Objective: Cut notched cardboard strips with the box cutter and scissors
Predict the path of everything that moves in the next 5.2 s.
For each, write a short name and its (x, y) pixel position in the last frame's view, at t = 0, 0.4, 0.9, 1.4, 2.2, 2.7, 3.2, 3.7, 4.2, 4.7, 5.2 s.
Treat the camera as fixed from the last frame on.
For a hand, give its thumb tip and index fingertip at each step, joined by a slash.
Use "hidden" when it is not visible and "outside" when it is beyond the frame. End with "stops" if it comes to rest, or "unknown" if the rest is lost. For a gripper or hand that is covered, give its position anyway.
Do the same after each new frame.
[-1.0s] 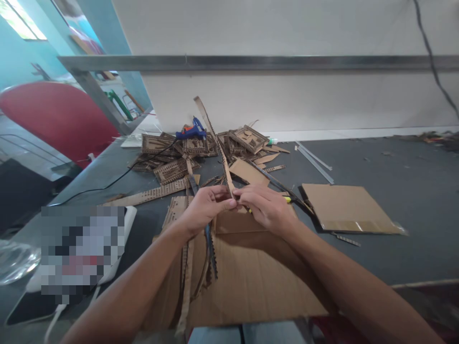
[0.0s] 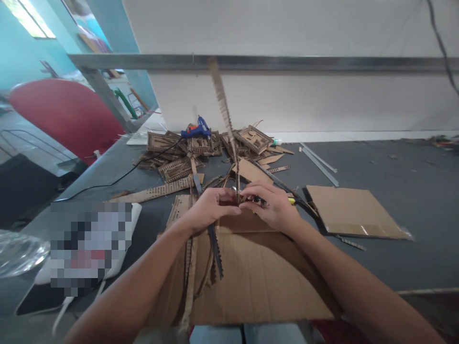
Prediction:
brown corrugated cardboard strip: (234, 148) (234, 153) (234, 161) (236, 167) (237, 169) (231, 174) (226, 182) (236, 179) (233, 178) (231, 182) (232, 186)
left hand: (245, 214)/(244, 204) (245, 208)/(247, 196) (244, 205)/(247, 192) (246, 208)/(250, 197) (245, 201)/(247, 195) (245, 206)/(245, 206) (243, 211)/(240, 213) (244, 200)/(247, 194) (245, 204)/(244, 204) (246, 207)/(246, 203) (245, 212)/(246, 210)
right hand: (243, 203)/(243, 198) (247, 201)/(241, 205) (248, 199)/(242, 206) (250, 198)/(245, 207) (246, 201)/(242, 201) (249, 199)/(245, 207) (251, 198)/(250, 204) (245, 202)/(243, 205) (247, 200)/(241, 206) (248, 200)/(245, 206) (251, 199)/(249, 206)

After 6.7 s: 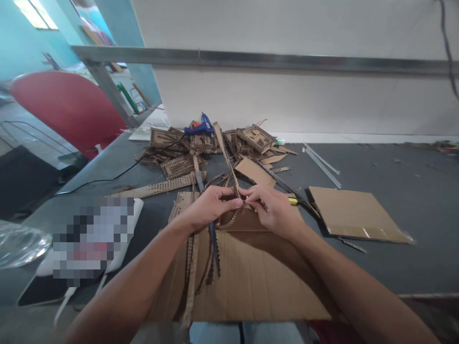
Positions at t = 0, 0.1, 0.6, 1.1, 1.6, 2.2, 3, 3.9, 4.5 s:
left hand: (247, 204)/(248, 207) (248, 204)/(246, 210) (245, 205)/(243, 207) (244, 192)/(245, 201) (245, 202)/(246, 203) (247, 208)/(239, 211) (247, 202)/(246, 195) (250, 200)/(249, 196) (247, 204)/(247, 203)

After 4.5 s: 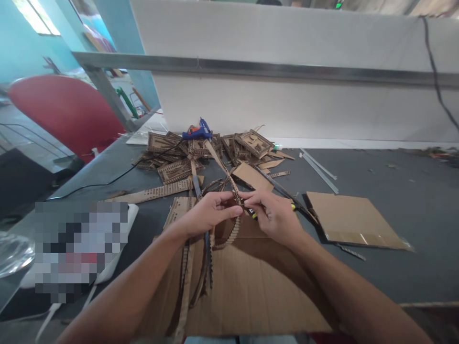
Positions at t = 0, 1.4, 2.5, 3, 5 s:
brown corrugated cardboard strip: (239, 201) (237, 204) (237, 212) (235, 216) (182, 229)
left hand: (244, 210)/(245, 209) (245, 210)/(249, 207) (246, 202)/(246, 197) (242, 210)/(242, 213) (183, 216)/(180, 208)
right hand: (250, 203)/(246, 210) (251, 204)/(253, 212) (243, 208)/(237, 208) (246, 208)/(244, 215) outside/(376, 334)

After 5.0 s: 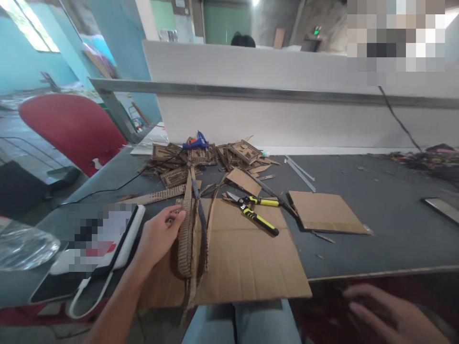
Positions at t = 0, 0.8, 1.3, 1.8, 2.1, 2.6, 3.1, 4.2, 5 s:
brown corrugated cardboard strip: (186, 222) (175, 207) stops
cardboard strip with grey tape: (276, 195) (275, 192) (260, 179) (250, 180) (253, 178) (264, 166) (254, 162) (262, 160) (236, 163)
left hand: (186, 212)/(182, 207) (235, 193)/(235, 193) (242, 194)/(242, 200) (247, 209)/(243, 212) (246, 213)/(242, 218) (243, 212)/(243, 201) (241, 213)/(241, 213) (236, 209)/(238, 211) (238, 207)/(240, 208)
right hand: (350, 309)/(345, 302) (273, 192)/(272, 192) (260, 177)/(260, 180) (244, 187)/(242, 188) (247, 186)/(245, 188) (254, 180)/(254, 186) (247, 187)/(242, 188) (248, 185)/(259, 186) (240, 194)/(242, 192)

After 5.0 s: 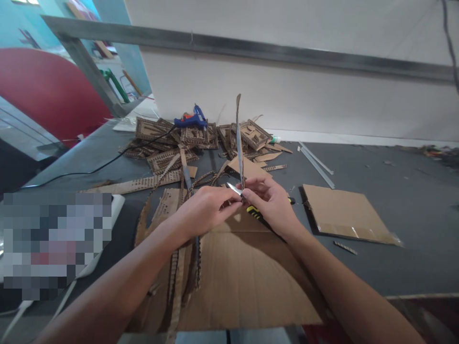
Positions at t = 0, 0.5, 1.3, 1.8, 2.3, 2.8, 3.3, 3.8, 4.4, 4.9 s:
cardboard strip with grey tape: (240, 148) (247, 153) (246, 149) (202, 153) (201, 154) (201, 155) (201, 157) (191, 173) (194, 164) (199, 155)
left hand: (239, 205)/(241, 206) (237, 202)/(241, 204) (233, 198)/(234, 203) (232, 198)/(234, 202) (233, 198)/(234, 202) (234, 198)/(235, 202) (231, 197)/(233, 200) (232, 201)/(234, 203) (236, 200)/(238, 201) (235, 198)/(235, 202)
right hand: (243, 190)/(246, 186) (245, 189)/(248, 185) (242, 191)/(244, 191) (240, 199)/(232, 195) (241, 198)/(232, 197) (242, 198)/(235, 196) (242, 197)/(239, 195) (241, 197)/(234, 195) (243, 195)/(238, 194) (246, 196)/(242, 194)

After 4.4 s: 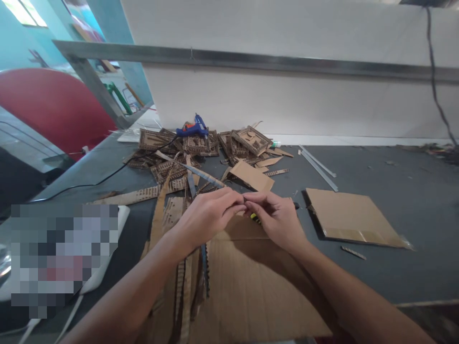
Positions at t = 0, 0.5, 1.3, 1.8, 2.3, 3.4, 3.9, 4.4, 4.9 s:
cardboard strip with grey tape: (199, 173) (203, 164) (209, 165) (214, 169) (247, 140) (223, 160) (227, 160) (225, 157) (228, 149)
left hand: (241, 207)/(243, 208) (240, 205)/(240, 209) (242, 206)/(237, 202) (245, 217)/(241, 223) (247, 215)/(243, 217) (241, 206)/(239, 211) (239, 204)/(245, 199) (239, 205)/(243, 205) (241, 205)/(239, 206)
right hand: (247, 202)/(242, 201) (250, 203)/(246, 201) (250, 202)/(248, 202) (253, 200)/(245, 197) (250, 223)/(251, 196) (248, 209)/(236, 199) stops

